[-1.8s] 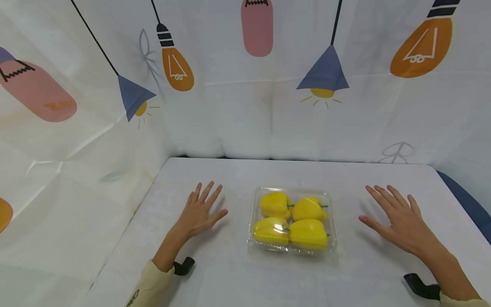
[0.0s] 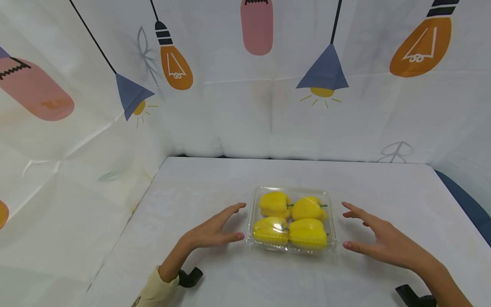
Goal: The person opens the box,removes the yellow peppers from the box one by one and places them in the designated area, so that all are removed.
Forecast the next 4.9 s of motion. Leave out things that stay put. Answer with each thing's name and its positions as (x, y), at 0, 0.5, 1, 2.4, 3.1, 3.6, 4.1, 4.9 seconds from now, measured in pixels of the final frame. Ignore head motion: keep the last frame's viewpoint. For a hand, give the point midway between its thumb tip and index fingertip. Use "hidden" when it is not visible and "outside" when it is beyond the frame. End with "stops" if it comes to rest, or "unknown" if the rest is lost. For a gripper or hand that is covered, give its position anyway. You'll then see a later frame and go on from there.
left hand: (244, 223) (248, 228) stops
right hand: (346, 226) (339, 233) (336, 236) (336, 237) (336, 235) (337, 235) (337, 237) (342, 261)

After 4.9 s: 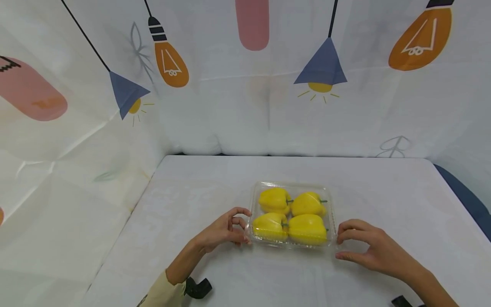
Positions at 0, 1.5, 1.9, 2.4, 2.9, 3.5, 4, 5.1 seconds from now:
clear plastic clamshell box: (292, 215) (293, 214) (294, 214) (294, 212) (295, 209) (294, 203) stops
right hand: (342, 257) (342, 248) (347, 240) (353, 216) (354, 191) (350, 171) (339, 177) (326, 187)

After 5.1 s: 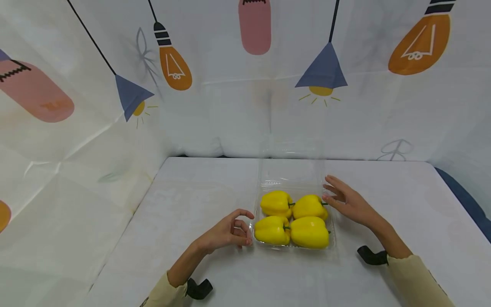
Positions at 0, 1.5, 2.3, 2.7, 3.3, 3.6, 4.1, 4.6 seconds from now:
right hand: (327, 189) (334, 195) (331, 213) (328, 223) (322, 233) (320, 234) stops

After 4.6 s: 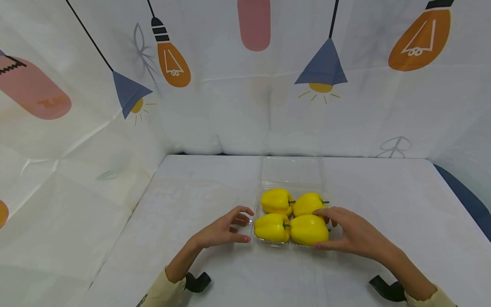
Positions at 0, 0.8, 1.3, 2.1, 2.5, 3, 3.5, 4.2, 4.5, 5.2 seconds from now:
yellow bell pepper: (309, 229) (315, 227) (325, 216) (348, 198) (355, 195) (356, 195) (356, 198) (353, 197) stops
right hand: (318, 233) (326, 229) (337, 220) (361, 202) (368, 197) (367, 197) (366, 200) (366, 200) (363, 197) (360, 198)

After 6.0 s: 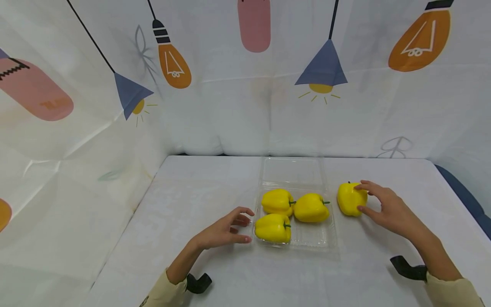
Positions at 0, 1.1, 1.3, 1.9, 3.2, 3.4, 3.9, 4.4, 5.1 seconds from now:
right hand: (362, 202) (328, 210) (323, 214) (305, 224) (278, 232) (276, 232) (275, 232) (276, 232) (278, 227)

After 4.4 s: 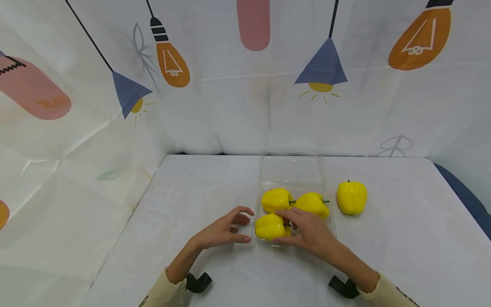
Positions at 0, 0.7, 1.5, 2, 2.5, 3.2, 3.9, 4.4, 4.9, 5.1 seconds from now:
yellow bell pepper: (272, 227) (273, 224) (278, 223) (294, 216) (313, 209) (349, 198) (375, 192) (387, 190) (390, 196) (389, 198)
right hand: (276, 232) (278, 227) (289, 224) (304, 218) (326, 212) (364, 199) (390, 192) (401, 190) (405, 197) (403, 198)

